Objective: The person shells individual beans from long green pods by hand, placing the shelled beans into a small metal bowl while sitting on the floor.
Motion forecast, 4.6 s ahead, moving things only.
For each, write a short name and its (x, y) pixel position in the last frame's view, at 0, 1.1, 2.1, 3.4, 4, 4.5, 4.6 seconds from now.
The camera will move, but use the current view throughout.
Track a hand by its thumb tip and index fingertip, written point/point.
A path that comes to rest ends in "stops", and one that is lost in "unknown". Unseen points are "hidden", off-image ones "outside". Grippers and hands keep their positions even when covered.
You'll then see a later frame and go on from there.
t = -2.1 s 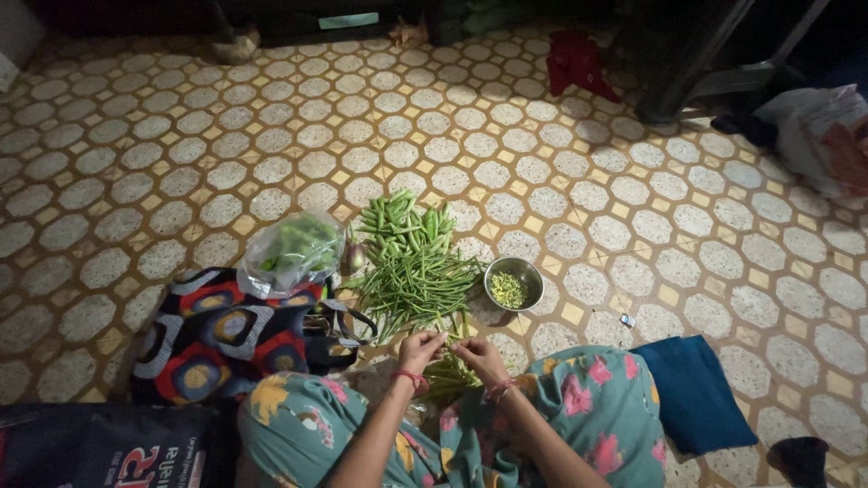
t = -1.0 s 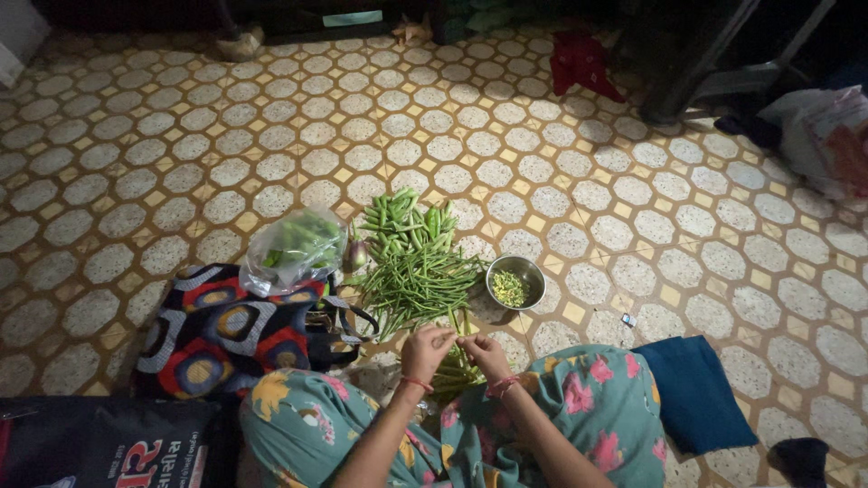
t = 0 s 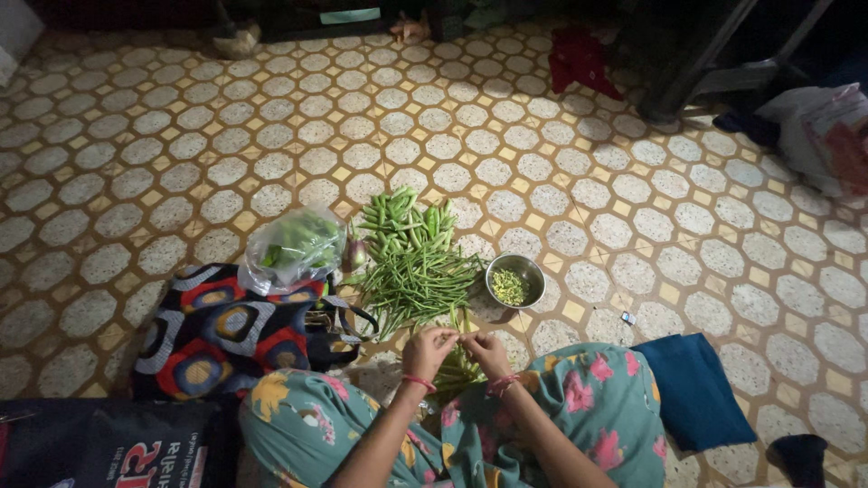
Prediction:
long green bean pod: (460, 336) (459, 339) (458, 338) (452, 334) (458, 340) (466, 353) hidden
left hand: (456, 337)/(452, 334) (457, 334)/(458, 340) (446, 335)/(453, 337) (458, 347)/(458, 344) (442, 342)/(445, 337) (412, 330)/(428, 315) (412, 332)/(431, 311)
right hand: (461, 336)/(457, 339) (465, 332)/(461, 338) (459, 339)/(458, 342) (460, 346)/(454, 349) (462, 346)/(460, 351) (465, 351)/(463, 356) (466, 350)/(463, 358)

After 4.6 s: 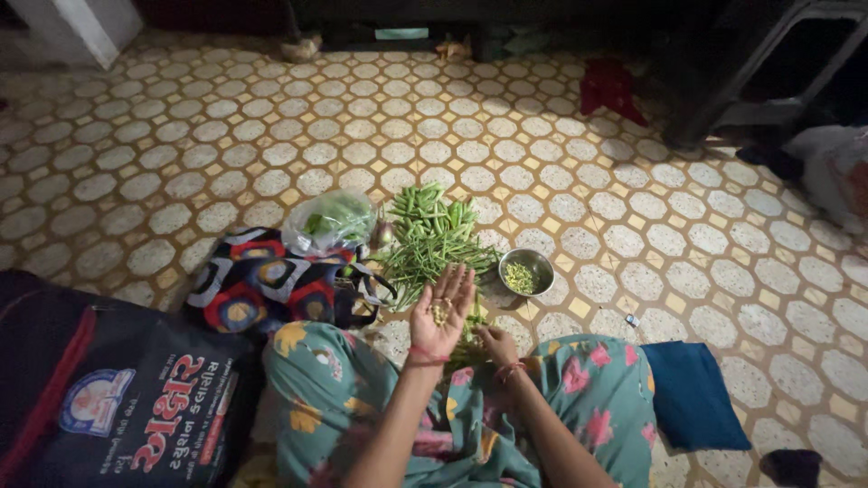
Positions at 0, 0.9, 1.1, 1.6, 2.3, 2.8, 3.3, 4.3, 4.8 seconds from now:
left hand: (428, 285)/(447, 268) (486, 332)/(491, 336) (490, 323)/(493, 326) (445, 362)/(443, 360) (433, 347)/(434, 350) (469, 343)/(468, 337) (476, 328)/(471, 313) (464, 293)/(465, 294) (472, 298)/(467, 294)
right hand: (475, 322)/(472, 331) (483, 329)/(475, 330) (482, 330)/(475, 332) (453, 384)/(448, 381) (472, 344)/(467, 349) (477, 335)/(465, 333) (543, 276)/(533, 273) (497, 303)/(492, 299) (495, 300)/(495, 296)

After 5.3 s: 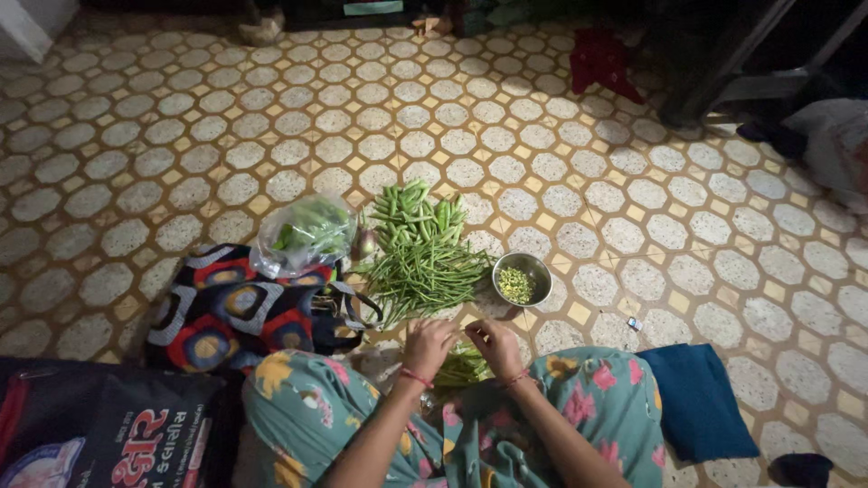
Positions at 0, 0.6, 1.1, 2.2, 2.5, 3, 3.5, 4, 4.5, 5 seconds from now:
left hand: (456, 337)/(455, 326) (458, 333)/(457, 326) (456, 334)/(459, 328) (440, 314)/(441, 310) (446, 318)/(446, 315) (455, 337)/(453, 332) (459, 334)/(459, 333) (434, 319)/(437, 318) (459, 335)/(458, 340) (449, 330)/(456, 333)
right hand: (470, 334)/(471, 328) (471, 330)/(471, 327) (472, 330)/(468, 334) (465, 337)/(456, 337) (464, 335)/(459, 336) (468, 335)/(464, 336) (466, 333)/(467, 330) (467, 334)/(465, 332) (466, 336)/(463, 332) (481, 328)/(476, 323)

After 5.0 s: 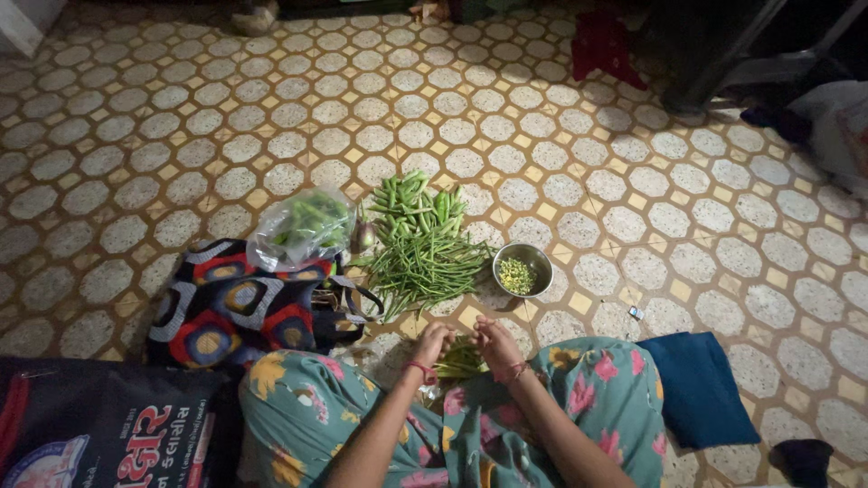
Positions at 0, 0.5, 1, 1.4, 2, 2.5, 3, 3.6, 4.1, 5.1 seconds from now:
right hand: (482, 321)/(477, 317) (465, 332)/(462, 332) (465, 335)/(464, 330) (464, 332)/(464, 329) (474, 329)/(468, 324) (464, 332)/(464, 330) (466, 330)/(462, 326) (482, 317)/(479, 324) (469, 323)/(464, 325) (474, 325)/(469, 324)

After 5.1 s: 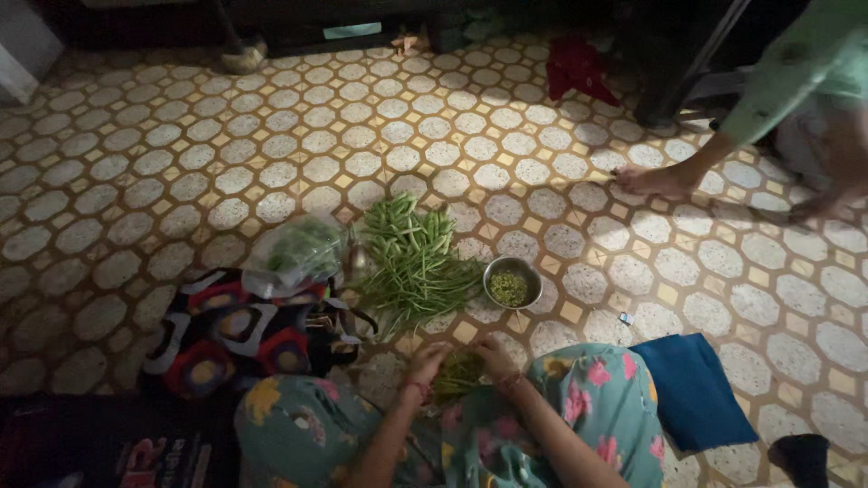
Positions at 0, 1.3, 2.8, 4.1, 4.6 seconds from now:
right hand: (469, 343)/(464, 343) (467, 347)/(462, 351) (459, 351)/(467, 366) (460, 351)/(460, 349) (472, 343)/(466, 348)

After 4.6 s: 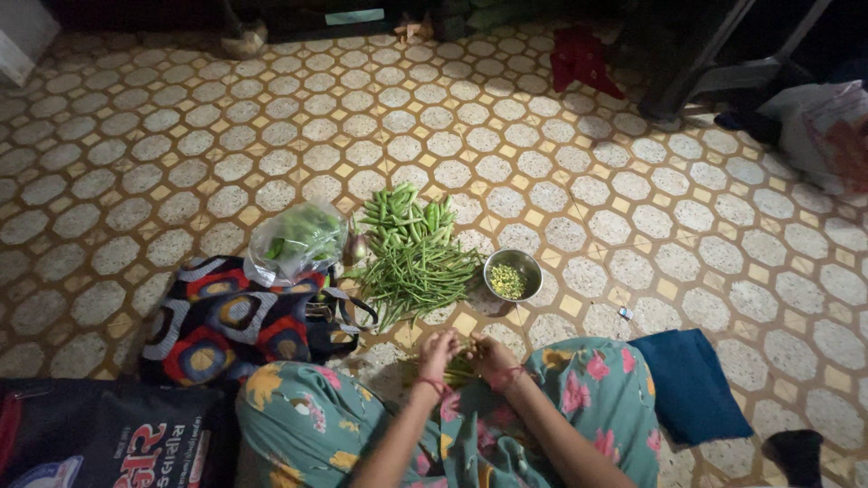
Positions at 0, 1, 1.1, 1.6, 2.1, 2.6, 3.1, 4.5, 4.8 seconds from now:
long green bean pod: hidden hidden hidden hidden (456, 282) (447, 321) (443, 319) (448, 332) (449, 330)
left hand: (449, 332)/(452, 331) (427, 307)/(429, 306) (432, 311)/(430, 311) (428, 306)/(426, 320) (431, 317)/(421, 302) (439, 328)/(438, 321) (430, 320)/(434, 311) (444, 326)/(445, 320) (439, 324)/(443, 321)
right hand: (471, 332)/(464, 336) (482, 255)/(472, 257) (461, 250)/(452, 253) (443, 260)/(441, 253) (468, 279)/(463, 274) (452, 322)/(452, 317) (450, 318)/(447, 322) (454, 326)/(452, 328) (447, 326)/(446, 329)

